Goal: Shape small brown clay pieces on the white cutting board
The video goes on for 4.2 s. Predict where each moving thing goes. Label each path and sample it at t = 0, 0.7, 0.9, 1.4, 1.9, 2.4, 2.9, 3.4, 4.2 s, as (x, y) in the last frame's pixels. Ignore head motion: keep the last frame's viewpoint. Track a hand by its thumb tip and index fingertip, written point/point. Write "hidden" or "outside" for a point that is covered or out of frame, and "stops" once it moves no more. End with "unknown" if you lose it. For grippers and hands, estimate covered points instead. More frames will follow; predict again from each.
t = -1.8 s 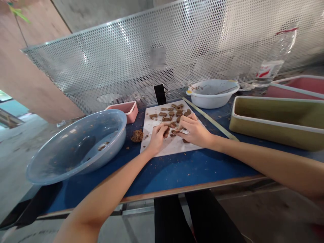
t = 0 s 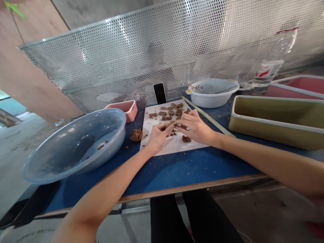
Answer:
left hand: (175, 125)/(171, 133) (175, 124)/(172, 130) (175, 124)/(172, 130) (170, 121)/(165, 130) (170, 121)/(167, 129) (170, 120)/(167, 129) (176, 127)/(175, 127) (175, 125)/(177, 127) (176, 125)/(173, 131)
right hand: (176, 127)/(173, 125) (174, 124)/(174, 125) (174, 124)/(174, 124) (179, 116)/(180, 124) (174, 124)/(176, 125) (172, 127)/(177, 125) (176, 120)/(175, 124) (174, 126)/(173, 123) (175, 127)/(174, 124)

